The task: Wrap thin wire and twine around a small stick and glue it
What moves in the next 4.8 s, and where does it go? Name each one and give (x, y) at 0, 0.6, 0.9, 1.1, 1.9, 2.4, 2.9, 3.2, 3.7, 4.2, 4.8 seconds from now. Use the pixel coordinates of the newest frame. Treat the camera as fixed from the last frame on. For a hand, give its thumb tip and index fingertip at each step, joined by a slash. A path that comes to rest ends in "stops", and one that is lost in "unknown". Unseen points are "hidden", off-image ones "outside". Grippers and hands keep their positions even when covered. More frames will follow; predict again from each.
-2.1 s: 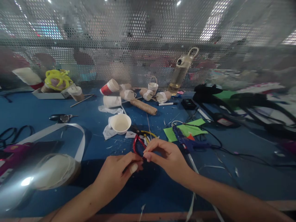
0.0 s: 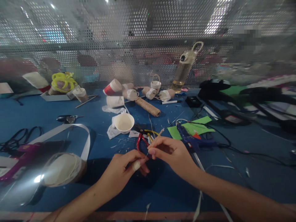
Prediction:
left hand: (144, 160)/(147, 164) (145, 164)/(146, 163) (144, 161)/(147, 167) (147, 162)/(148, 169) (147, 163)/(150, 168) (148, 168)/(150, 174) (143, 164)/(146, 165) (149, 164)/(147, 169) (144, 164)/(149, 164) (148, 163)/(151, 173) (147, 161)/(147, 169)
right hand: (149, 151)/(150, 151) (149, 151)/(152, 154) (149, 151)/(150, 152) (150, 152)/(151, 153) (149, 156)/(151, 158) (151, 156)/(150, 160) (149, 153)/(150, 157) (149, 154)/(149, 157) (148, 153)/(149, 157) (149, 152)/(149, 154) (149, 151)/(148, 155)

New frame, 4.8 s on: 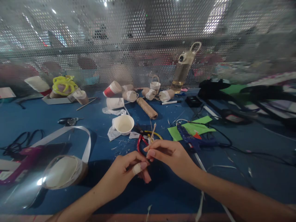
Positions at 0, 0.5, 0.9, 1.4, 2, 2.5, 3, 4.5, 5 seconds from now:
thin twine-wrapped stick: (151, 140) (155, 140) (155, 147) (152, 142) (153, 139) (155, 140) (148, 138) (150, 135) (158, 137)
left hand: (147, 162)/(147, 170) (148, 163)/(149, 168) (138, 160)/(144, 161) (149, 164)/(147, 170) (147, 162)/(148, 167) (145, 163)/(148, 163) (149, 160)/(148, 168) (151, 157)/(149, 163) (149, 154)/(154, 164)

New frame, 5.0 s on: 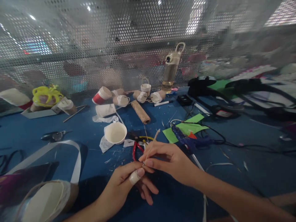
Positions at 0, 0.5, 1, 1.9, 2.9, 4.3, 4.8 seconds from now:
thin twine-wrapped stick: (152, 145) (153, 146) (152, 142) (152, 147) (151, 143) (151, 145) (145, 142)
left hand: (143, 166)/(150, 175) (144, 168)/(147, 175) (141, 167)/(146, 177) (139, 163)/(143, 173) (140, 165)/(142, 176) (144, 173)/(145, 174) (142, 168)/(146, 174)
right hand: (144, 162)/(141, 163) (143, 161)/(147, 167) (143, 163)/(141, 162) (144, 160)/(142, 164) (142, 163)/(143, 164) (141, 165)/(145, 169) (142, 162)/(141, 167)

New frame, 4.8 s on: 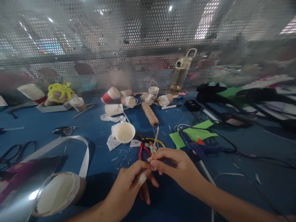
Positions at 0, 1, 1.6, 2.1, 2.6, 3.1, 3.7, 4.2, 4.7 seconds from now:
thin twine-wrapped stick: (154, 144) (156, 145) (156, 144) (155, 144) (158, 145) (161, 145) (169, 148) (161, 144) (162, 145)
left hand: (151, 168)/(154, 175) (152, 171)/(153, 175) (154, 173)/(154, 176) (155, 175)/(155, 179) (153, 172)/(152, 180) (155, 174)/(154, 179) (148, 167)/(150, 174) (150, 165)/(150, 175) (148, 165)/(151, 176)

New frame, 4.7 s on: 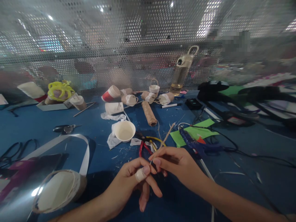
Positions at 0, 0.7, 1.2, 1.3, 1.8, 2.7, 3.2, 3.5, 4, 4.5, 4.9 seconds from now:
thin twine-wrapped stick: (163, 143) (159, 142) (162, 145) (162, 145) (160, 142) (161, 144) (156, 144) (156, 142) (153, 145) (155, 143) (163, 146)
left hand: (149, 163)/(151, 175) (151, 169)/(153, 174) (154, 170)/(156, 179) (153, 171)/(157, 179) (155, 172)/(154, 176) (155, 174)/(163, 183) (153, 170)/(155, 179) (153, 170)/(155, 180) (155, 175)/(152, 177) (156, 174)/(153, 181) (156, 174)/(153, 182)
right hand: (152, 160)/(150, 163) (153, 161)/(153, 164) (152, 165)/(151, 166) (152, 164)/(151, 167) (151, 166)/(153, 167) (152, 167)/(156, 171) (151, 165)/(153, 170) (153, 166)/(152, 170) (151, 169)/(156, 169) (153, 171)/(152, 173) (151, 172)/(154, 173)

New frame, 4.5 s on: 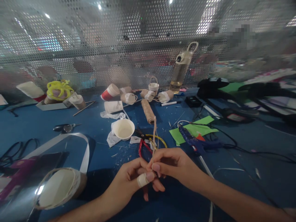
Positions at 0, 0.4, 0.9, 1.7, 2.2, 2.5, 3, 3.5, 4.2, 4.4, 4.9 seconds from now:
thin twine-wrapped stick: (154, 141) (161, 144) (154, 144) (146, 150) (139, 149) (138, 151) (131, 153) stops
left hand: (155, 170)/(152, 177) (154, 170)/(152, 178) (154, 170)/(154, 180) (150, 166)/(146, 171) (145, 160)/(147, 167) (145, 162)/(146, 168) (147, 165)/(145, 171) (149, 167)/(147, 167) (147, 160)/(146, 165) (146, 161)/(146, 166) (147, 162)/(146, 168)
right hand: (151, 167)/(151, 169) (150, 169)/(153, 170) (153, 169)/(154, 170) (146, 179)/(151, 182) (146, 172)/(149, 176) (148, 174)/(152, 176) (149, 173)/(153, 175) (148, 174)/(155, 177) (147, 171)/(154, 173) (149, 167)/(155, 172) (147, 170)/(157, 173)

